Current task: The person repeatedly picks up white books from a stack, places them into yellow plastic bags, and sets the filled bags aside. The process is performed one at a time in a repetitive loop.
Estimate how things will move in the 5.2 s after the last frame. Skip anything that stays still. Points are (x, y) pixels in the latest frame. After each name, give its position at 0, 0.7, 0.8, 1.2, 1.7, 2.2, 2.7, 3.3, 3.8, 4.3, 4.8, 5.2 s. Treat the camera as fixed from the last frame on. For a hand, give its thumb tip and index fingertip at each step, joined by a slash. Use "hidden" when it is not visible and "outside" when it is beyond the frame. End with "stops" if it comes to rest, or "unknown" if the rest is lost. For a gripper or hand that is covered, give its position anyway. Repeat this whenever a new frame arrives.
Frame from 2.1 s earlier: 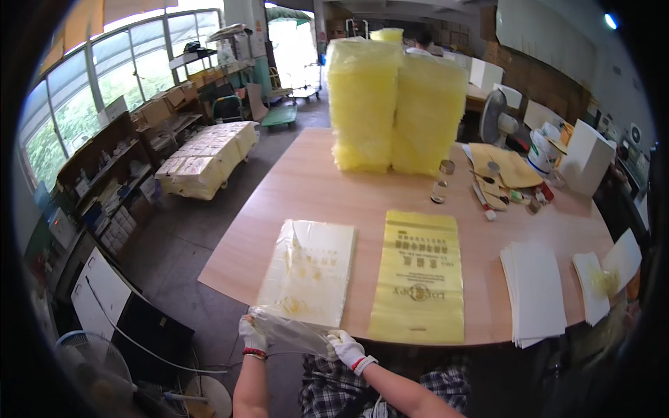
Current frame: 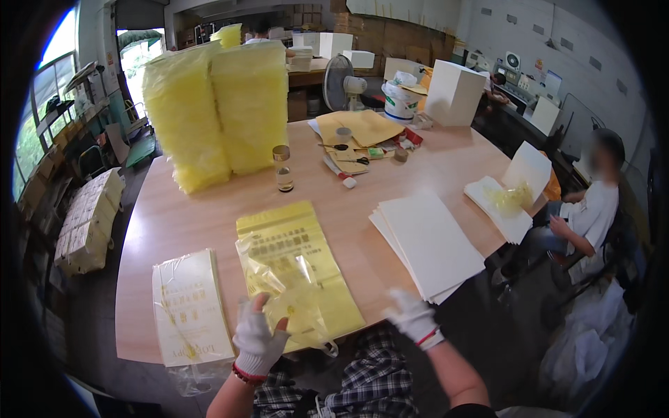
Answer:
translucent yellow printed plastic bag: (282, 287) (293, 285) (293, 285) (293, 285) (287, 278) (295, 264) (307, 272) (306, 281) (322, 357) (309, 321) (211, 310) (194, 317)
thin white paper book: (431, 242) (409, 312) (404, 315) (385, 298) (350, 331) (324, 336) (322, 352) (323, 352) (317, 361) (304, 318) (205, 302) (191, 308)
left hand: (283, 322)/(267, 299) (379, 345)/(382, 335) (371, 351)/(373, 341) (371, 380)/(360, 349) (318, 310)/(320, 296) (315, 331)/(313, 317) (274, 338)/(270, 331) (276, 347)/(270, 343) (290, 409)/(284, 403) (285, 396)/(285, 396) (192, 382)/(197, 385) (183, 385)/(183, 385)
right hand: (382, 323)/(384, 305) (425, 335)/(421, 329) (435, 328)/(426, 328) (378, 346)/(378, 333) (379, 359)/(379, 346) (349, 302)/(351, 281) (367, 322)/(365, 293) (370, 333)/(366, 304) (380, 397)/(380, 368) (385, 383)/(379, 366) (273, 353)/(266, 343) (253, 368)/(251, 364)

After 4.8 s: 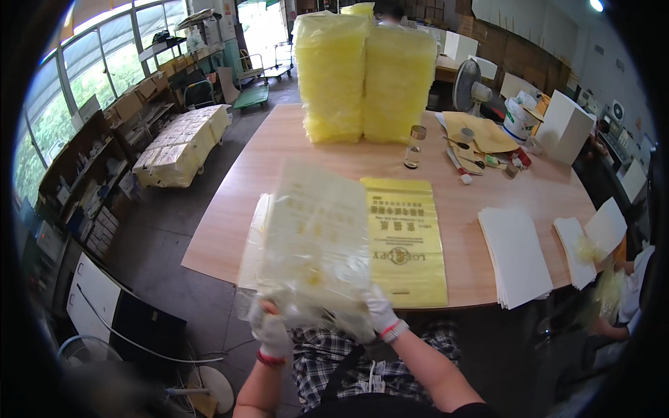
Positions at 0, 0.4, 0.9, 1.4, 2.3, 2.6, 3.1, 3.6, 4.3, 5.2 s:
translucent yellow printed plastic bag: (316, 248) (283, 253) stops
thin white paper book: (317, 237) (285, 243) stops
translucent yellow printed plastic bag: (403, 239) (403, 239) (403, 239) (421, 219) (396, 245) (409, 250) (396, 255) (396, 255) (405, 252) (390, 317)
thin white paper book: (516, 255) (516, 255) (516, 255) (516, 255) (516, 255) (516, 255) (483, 295) (467, 303) (416, 317) (389, 319)
left hand: (270, 308)/(275, 313) (236, 312)/(237, 313) (392, 303)/(391, 298) (397, 281)/(396, 280) (392, 267)/(396, 242) (405, 306)/(416, 293) (459, 316)/(461, 315) (438, 360)/(450, 330) (429, 319)/(435, 301) (342, 363)/(339, 351)
right hand: (358, 303)/(356, 292) (322, 316)/(321, 312) (381, 345)/(376, 342) (400, 291)/(396, 288) (431, 312)/(431, 305) (502, 311)/(518, 286) (476, 330)/(476, 324) (452, 330)/(452, 324) (433, 321)/(449, 306) (425, 370)/(434, 346)

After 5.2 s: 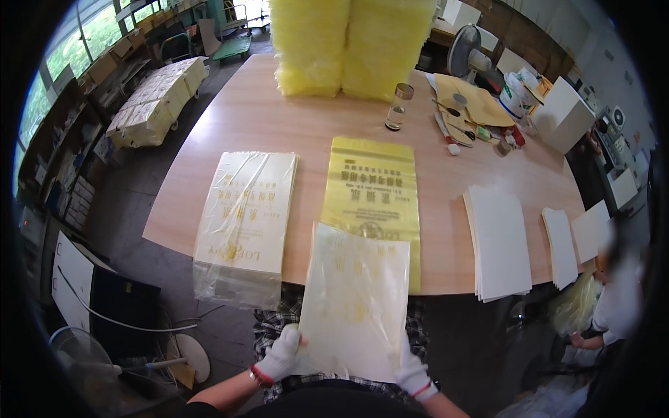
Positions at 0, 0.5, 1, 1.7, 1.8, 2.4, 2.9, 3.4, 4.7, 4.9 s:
translucent yellow printed plastic bag: (355, 301) (357, 262) (277, 217) (248, 217) stops
thin white paper book: (355, 301) (359, 252) (279, 206) (250, 207) stops
translucent yellow printed plastic bag: (372, 199) (372, 199) (372, 199) (372, 199) (372, 199) (396, 199) (388, 196) (392, 235) (374, 223) (374, 223)
left hand: (303, 347)/(301, 334) (294, 329)/(298, 327) (220, 284)/(222, 286) (315, 314)/(316, 309) (353, 290)/(352, 282) (361, 253)/(361, 253) (379, 220)/(383, 213) (360, 245)/(364, 220) (412, 277)/(438, 286) (401, 278)/(432, 285)
right hand: (391, 360)/(403, 335) (394, 353)/(395, 339) (321, 275)/(317, 266) (357, 316)/(353, 315) (366, 317)/(363, 316) (371, 258)/(369, 261) (367, 245)/(375, 235) (473, 296)/(452, 286) (528, 342)/(525, 319) (537, 327)/(530, 307)

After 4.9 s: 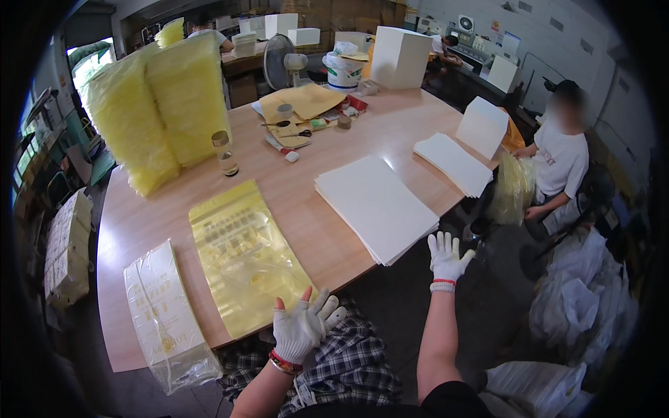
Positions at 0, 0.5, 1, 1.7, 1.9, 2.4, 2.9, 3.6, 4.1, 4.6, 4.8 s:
translucent yellow printed plastic bag: (249, 263) (249, 263) (249, 263) (249, 263) (249, 263) (249, 263) (249, 263) (266, 264) (260, 269) (284, 344) (263, 302)
thin white paper book: (377, 207) (377, 207) (381, 204) (371, 269) (369, 269) (365, 276) (337, 275) (290, 302) (283, 328) (273, 340) (254, 297)
left hand: (275, 298)/(314, 287) (345, 329)/(330, 272) (340, 322)/(306, 246) (340, 300)/(348, 290) (339, 305)/(346, 289) (328, 307)/(336, 288) (342, 345)/(331, 321) (304, 310)/(300, 292) (240, 328)/(236, 325) (279, 412)/(275, 400) (247, 377)/(246, 372)
right hand: (474, 249)/(456, 237) (387, 267)/(395, 243) (390, 253)/(397, 234) (480, 251)/(491, 240) (527, 242)/(557, 240) (451, 271)/(465, 248) (348, 306)/(344, 298) (320, 296)/(327, 276) (325, 308)/(318, 277) (355, 386)/(340, 371) (339, 354)/(332, 340)

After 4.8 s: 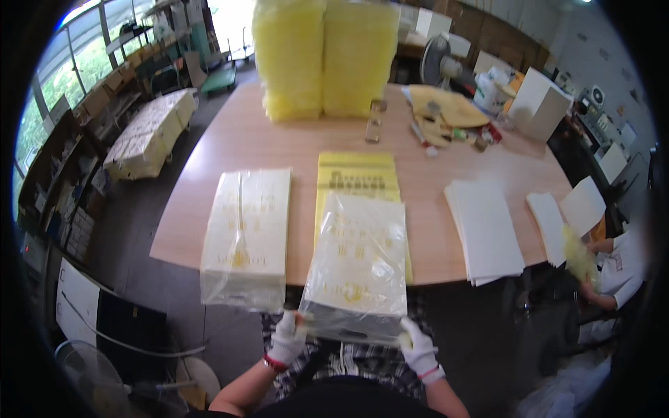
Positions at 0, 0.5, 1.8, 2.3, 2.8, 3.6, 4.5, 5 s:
translucent yellow printed plastic bag: (358, 263) (288, 233) (250, 228) stops
thin white paper book: (359, 255) (288, 222) (251, 219) stops
translucent yellow printed plastic bag: (358, 178) (358, 178) (366, 206) (366, 203) (376, 228) (370, 233) (368, 233) (359, 214)
thin white paper book: (485, 229) (485, 229) (485, 229) (485, 229) (485, 229) (441, 285) (400, 285) (362, 287)
left hand: (305, 324)/(307, 319) (241, 297)/(244, 298) (355, 245)/(352, 250) (369, 218)/(372, 207) (353, 254)/(352, 228) (408, 308)/(410, 294) (413, 304)/(422, 286) (320, 264)/(314, 253)
right hand: (400, 339)/(401, 324) (334, 283)/(331, 273) (363, 262)/(367, 258) (353, 249)/(364, 238) (452, 277)/(467, 260) (470, 303)/(461, 303) (404, 308)/(410, 293) (406, 273)/(412, 247)

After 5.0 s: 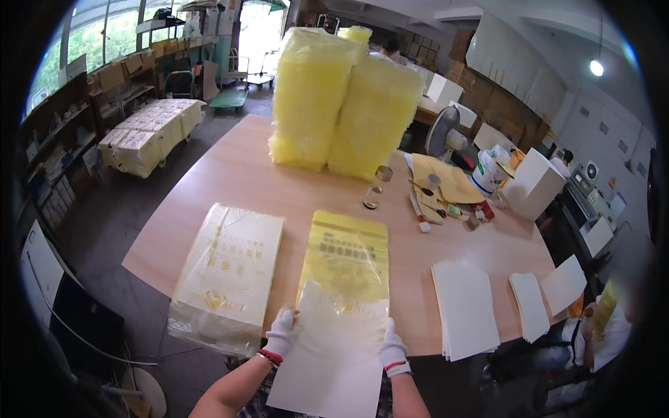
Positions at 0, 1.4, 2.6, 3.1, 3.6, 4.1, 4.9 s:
translucent yellow printed plastic bag: (345, 282) (337, 332) (231, 270) stops
thin white paper book: (334, 350) (338, 325) (234, 261) stops
translucent yellow printed plastic bag: hidden (360, 276) (360, 276) (360, 276) (365, 278) (360, 275) (380, 292)
left hand: (298, 324)/(294, 312) (296, 379)/(298, 379) (339, 335)/(338, 329) (338, 332)/(334, 327) (339, 327)/(338, 324) (349, 289)/(352, 284) (365, 353)/(378, 349)
right hand: (382, 344)/(392, 320) (385, 378)/(379, 372) (341, 379)/(337, 377) (343, 360)/(338, 356) (348, 344)/(342, 342) (351, 321)/(361, 315) (446, 357)/(459, 342)

